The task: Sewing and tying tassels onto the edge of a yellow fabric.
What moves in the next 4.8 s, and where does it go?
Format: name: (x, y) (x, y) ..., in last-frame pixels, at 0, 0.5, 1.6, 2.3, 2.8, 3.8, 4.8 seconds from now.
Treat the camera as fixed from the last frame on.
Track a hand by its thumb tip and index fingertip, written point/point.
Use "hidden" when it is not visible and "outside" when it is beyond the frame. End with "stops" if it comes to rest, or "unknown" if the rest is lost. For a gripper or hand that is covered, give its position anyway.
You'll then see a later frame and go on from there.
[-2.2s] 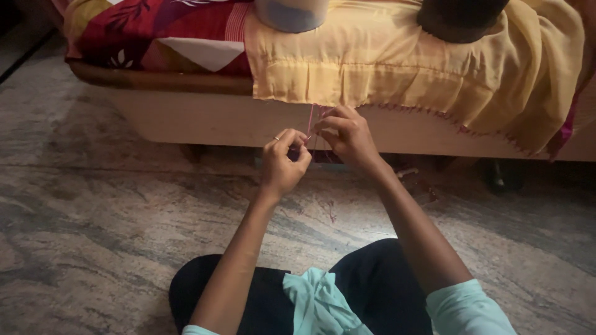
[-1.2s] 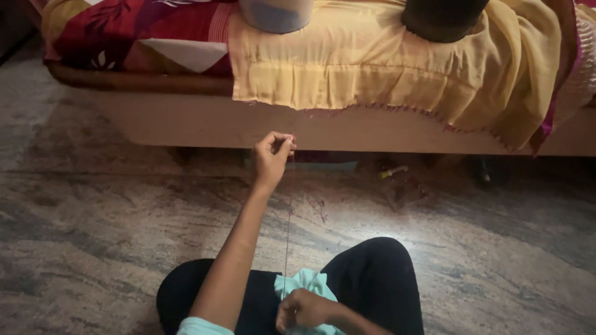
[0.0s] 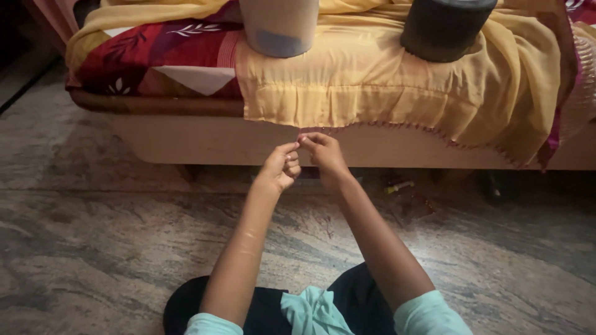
pink tassel thread: (300, 137) (300, 130) (315, 120) (314, 109) (307, 120) (300, 132) (300, 134)
left hand: (296, 142)/(294, 144) (297, 132)/(298, 134) (312, 117)/(312, 115) (310, 107)/(314, 108) (303, 120)/(304, 119) (292, 136)/(289, 139) (295, 132)/(293, 135)
right hand: (302, 141)/(299, 140) (309, 138)/(311, 135) (320, 113)/(319, 113) (317, 108)/(321, 105) (312, 124)/(312, 123) (311, 135)/(310, 136) (315, 137)/(312, 137)

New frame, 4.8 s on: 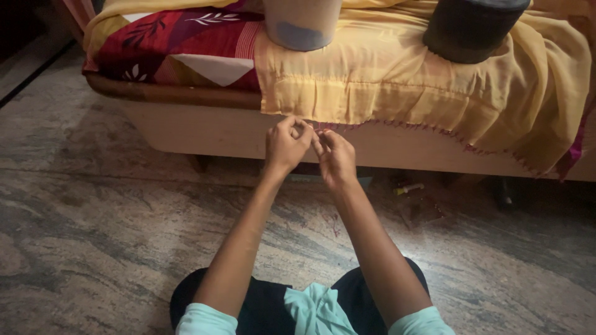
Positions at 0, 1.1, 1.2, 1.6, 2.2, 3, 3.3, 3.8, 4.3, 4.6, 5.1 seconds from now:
pink tassel thread: (313, 128) (318, 125) (317, 124) (319, 120) (324, 123) (324, 117) (320, 117) (318, 117) (319, 118) (319, 119) (317, 124)
left hand: (308, 125)/(305, 129) (316, 112)/(315, 127) (317, 107)/(317, 125) (317, 111)/(316, 120) (320, 125)/(321, 123) (318, 117)/(319, 114) (317, 115)/(317, 114) (316, 115)/(317, 114) (316, 117)/(316, 116) (314, 125)/(314, 121) (303, 135)/(302, 133)
right hand: (327, 132)/(324, 132) (324, 133)/(322, 132) (325, 136)/(320, 131) (325, 136)/(316, 125) (328, 120)/(327, 123) (330, 117)/(337, 106) (328, 121)/(327, 119) (322, 120)/(323, 114) (323, 121)/(325, 117) (325, 124)/(326, 121) (324, 127)/(323, 125)

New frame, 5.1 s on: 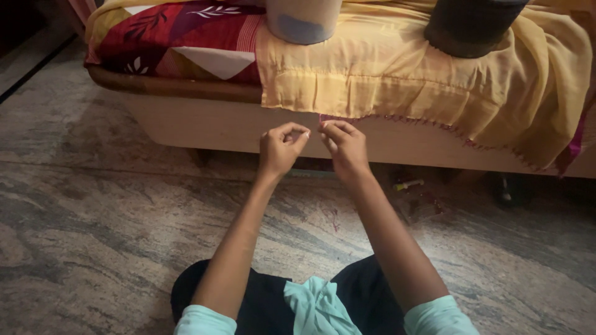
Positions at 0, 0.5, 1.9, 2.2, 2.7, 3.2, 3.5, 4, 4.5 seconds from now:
left hand: (306, 133)/(305, 131) (304, 131)/(302, 131) (315, 123)/(316, 127) (313, 124)/(314, 126) stops

